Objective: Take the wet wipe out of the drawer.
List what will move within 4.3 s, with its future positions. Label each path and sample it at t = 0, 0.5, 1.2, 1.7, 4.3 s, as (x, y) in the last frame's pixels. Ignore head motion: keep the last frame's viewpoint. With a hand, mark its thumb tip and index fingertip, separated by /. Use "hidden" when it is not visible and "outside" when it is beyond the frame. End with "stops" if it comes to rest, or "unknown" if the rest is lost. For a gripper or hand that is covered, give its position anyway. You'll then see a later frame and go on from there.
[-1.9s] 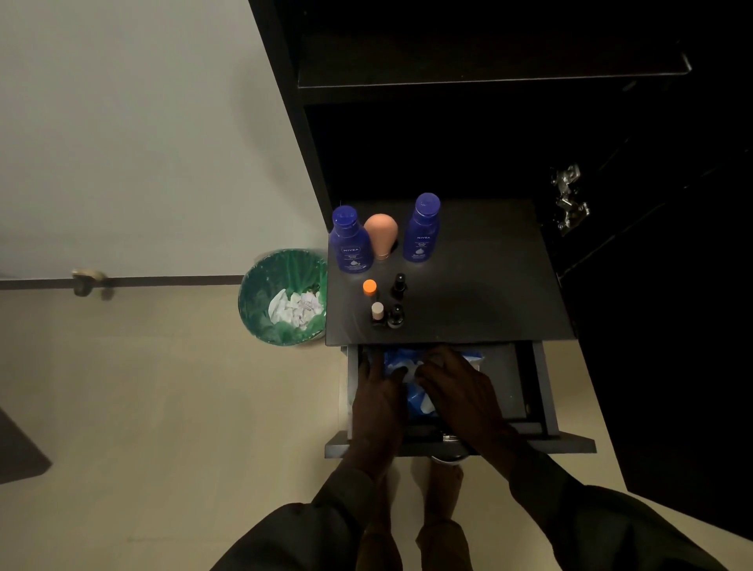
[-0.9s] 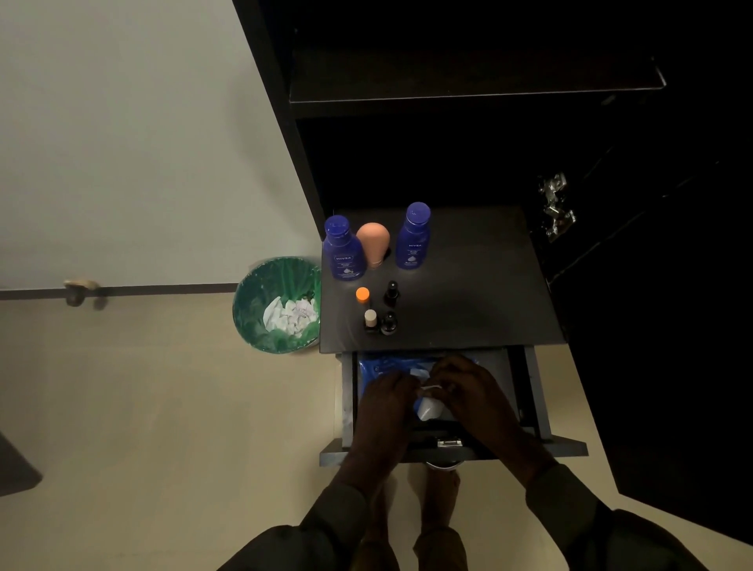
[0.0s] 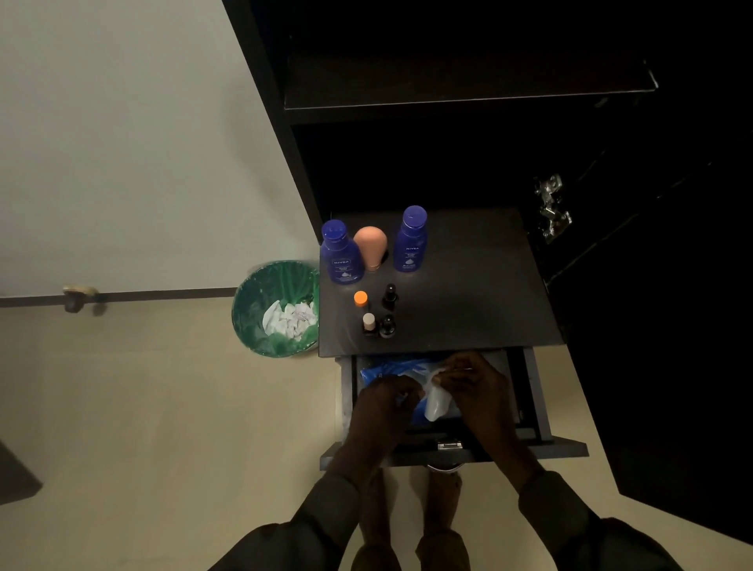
left hand: (419, 394)/(422, 389) (418, 379)/(421, 372) (401, 377)/(403, 372) (412, 381)/(411, 374) (418, 390)/(414, 376)
right hand: (441, 379)/(446, 368) (435, 378)/(430, 370) (445, 380)/(438, 373) (447, 382)/(441, 386) (496, 389)/(499, 371)

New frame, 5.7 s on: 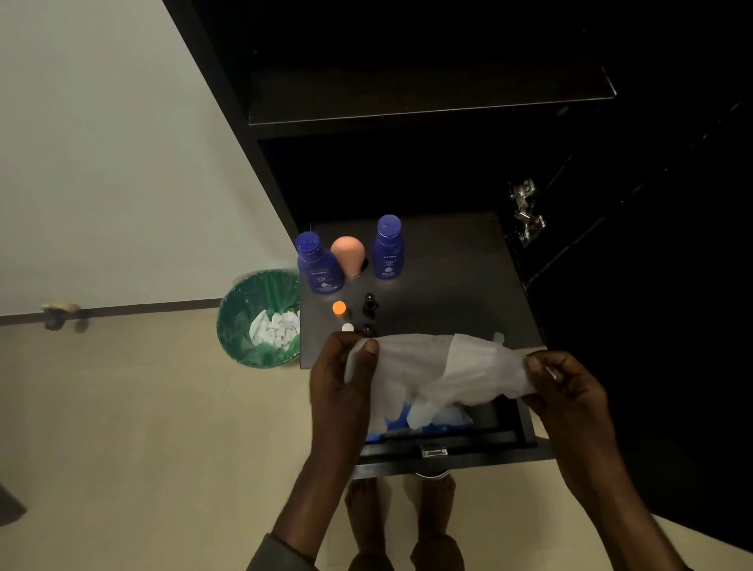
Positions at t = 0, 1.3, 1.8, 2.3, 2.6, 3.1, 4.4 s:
white wet wipe: (406, 371) (387, 388) (363, 394) (375, 461) (386, 476) (380, 482) (378, 487)
white wet wipe: (485, 370) (491, 372) (518, 394) (442, 404) (423, 393) (402, 398) (394, 402)
blue wet wipe pack: (412, 420) (412, 420) (412, 420) (412, 420) (391, 399) (401, 395) (402, 389)
left hand: (371, 342)/(377, 348) (379, 353)/(388, 363) (344, 352)/(367, 360) (393, 397)/(386, 397) (400, 425)/(392, 383) (395, 428)/(392, 396) (398, 425)/(393, 406)
right hand: (531, 368)/(519, 369) (537, 363)/(527, 358) (563, 356)/(535, 359) (440, 390)/(448, 374) (424, 382)/(426, 368) (403, 410)/(395, 386) (399, 407)/(394, 391)

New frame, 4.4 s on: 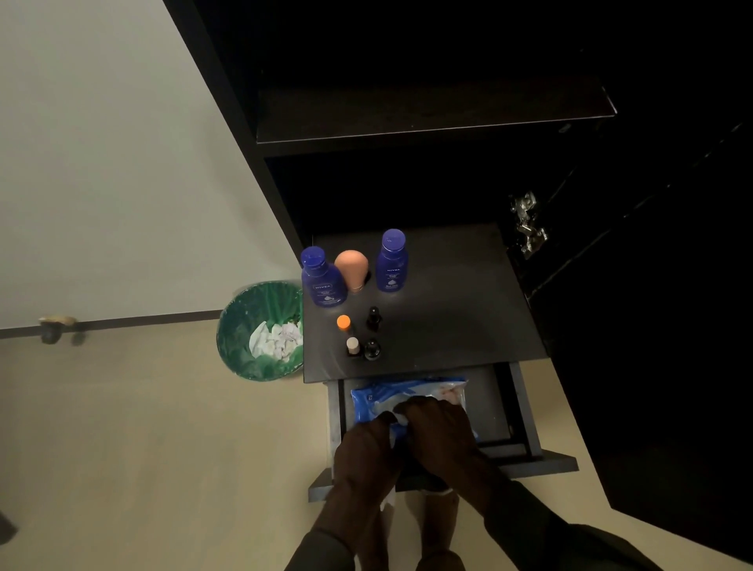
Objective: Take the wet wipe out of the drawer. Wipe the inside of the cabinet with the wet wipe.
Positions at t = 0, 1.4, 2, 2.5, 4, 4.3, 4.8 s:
white wet wipe: (384, 505) (389, 450) (388, 424) (406, 458) hidden hidden hidden
white wet wipe: (399, 417) (404, 392) hidden hidden hidden hidden hidden
blue wet wipe pack: (408, 405) (410, 387) (410, 387) (410, 387) hidden hidden hidden
dark drawer with metal handle: (442, 476) (438, 451) (432, 407) (436, 402) hidden hidden hidden
left hand: (403, 440)/(397, 420) (399, 459)/(384, 381) (395, 415)/(380, 374) (421, 393)/(421, 394) unknown
right hand: (403, 422)/(398, 405) (449, 458)/(438, 408) (428, 419)/(398, 376) (422, 435)/(419, 401) unknown

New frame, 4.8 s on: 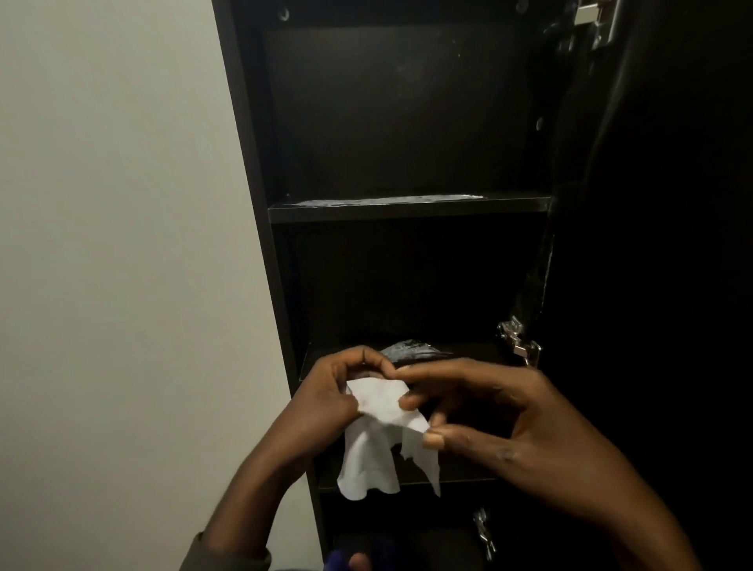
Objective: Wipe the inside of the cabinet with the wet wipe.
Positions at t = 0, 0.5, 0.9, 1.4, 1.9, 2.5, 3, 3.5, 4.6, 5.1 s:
white wet wipe: (384, 430) (374, 410) (402, 402) (422, 367) (410, 360) (412, 348) (392, 362) (413, 354) (395, 356) (409, 386)
left hand: (392, 396)/(400, 380) (381, 381)/(404, 368) (389, 365)/(409, 362) (399, 333)/(429, 329) (409, 310)/(427, 297) (385, 301)/(407, 296) (379, 305)/(405, 291) (373, 308)/(395, 304) (383, 317)/(375, 299) (394, 348)/(399, 323)
right hand: (427, 436)/(400, 380) (413, 393)/(401, 375) (410, 452)/(434, 370) (455, 388)/(463, 323) (467, 375)/(446, 331) (455, 334)/(445, 306) (438, 343)/(418, 324) (464, 321)/(444, 303) (420, 348)/(433, 306) (414, 362)/(391, 350)

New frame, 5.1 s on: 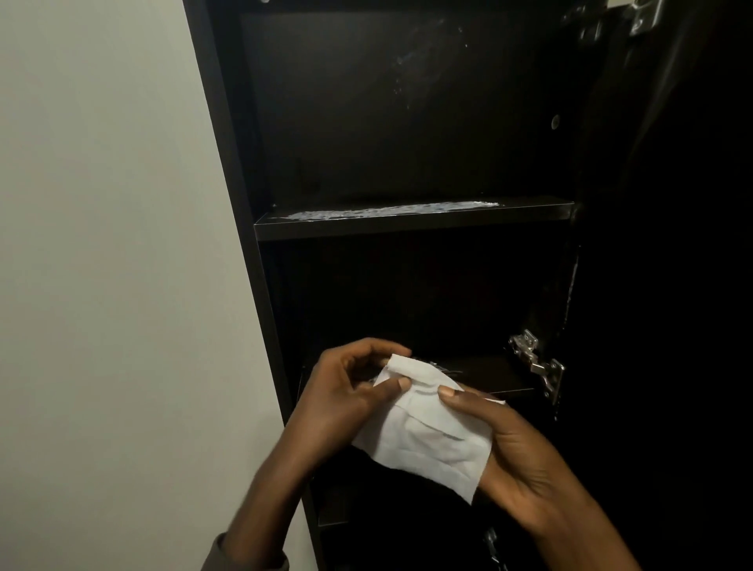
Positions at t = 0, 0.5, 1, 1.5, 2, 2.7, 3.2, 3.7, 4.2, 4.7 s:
white wet wipe: (428, 426) (475, 394) (478, 369) (433, 371) (395, 362) (418, 372) (335, 406) (487, 333) (386, 376) (369, 368)
left hand: (407, 381)/(411, 352) (378, 363)/(382, 351) (353, 357)/(349, 338) (338, 368)/(338, 350) (331, 354)/(336, 334) (312, 373)/(323, 352) (299, 367)/(313, 343) (324, 354)/(341, 334) (274, 378)/(304, 356) (236, 381)/(271, 350)
right hand: (433, 398)/(403, 382) (482, 374)/(462, 364) (458, 386)/(454, 341) (405, 389)/(406, 348) (406, 340)/(384, 341) (397, 389)/(396, 349) (310, 407)/(292, 414) (488, 344)/(482, 313) (369, 398)/(361, 354) (390, 337)/(362, 334)

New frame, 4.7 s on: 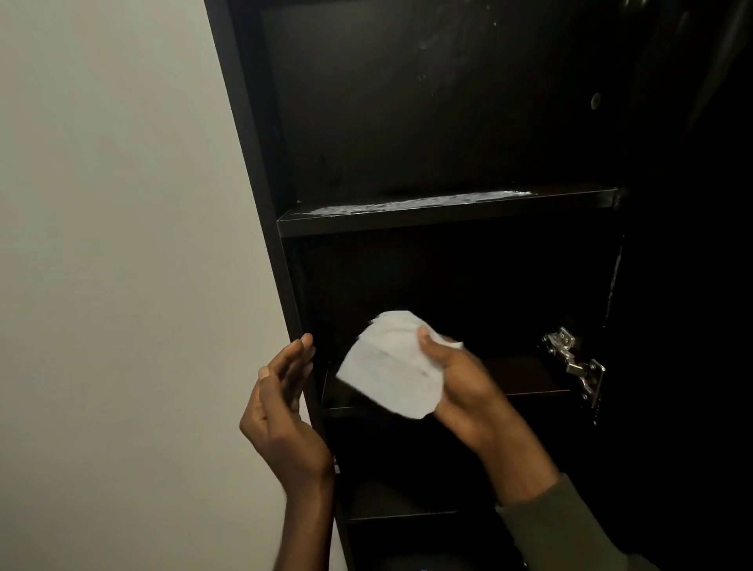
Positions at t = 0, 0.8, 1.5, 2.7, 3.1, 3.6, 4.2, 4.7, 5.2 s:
white wet wipe: (394, 365) (445, 370) (336, 411) (423, 185) (290, 198) (533, 127) (322, 189) (338, 157) (305, 203)
left hand: (263, 375)/(296, 345) (274, 389)/(305, 359) (265, 375)/(300, 347) (293, 365)/(332, 335) (298, 359)/(335, 338) (312, 353)/(347, 336) (287, 354)/(323, 341) (292, 361)/(333, 332) (280, 324)/(318, 301)
right hand: (415, 334)/(387, 331) (425, 380)/(419, 349) (341, 410)/(316, 406) (424, 186)/(431, 198) (295, 200)/(301, 209) (544, 60)/(517, 91) (332, 181)/(327, 168) (356, 111)/(337, 93) (299, 201)/(288, 201)

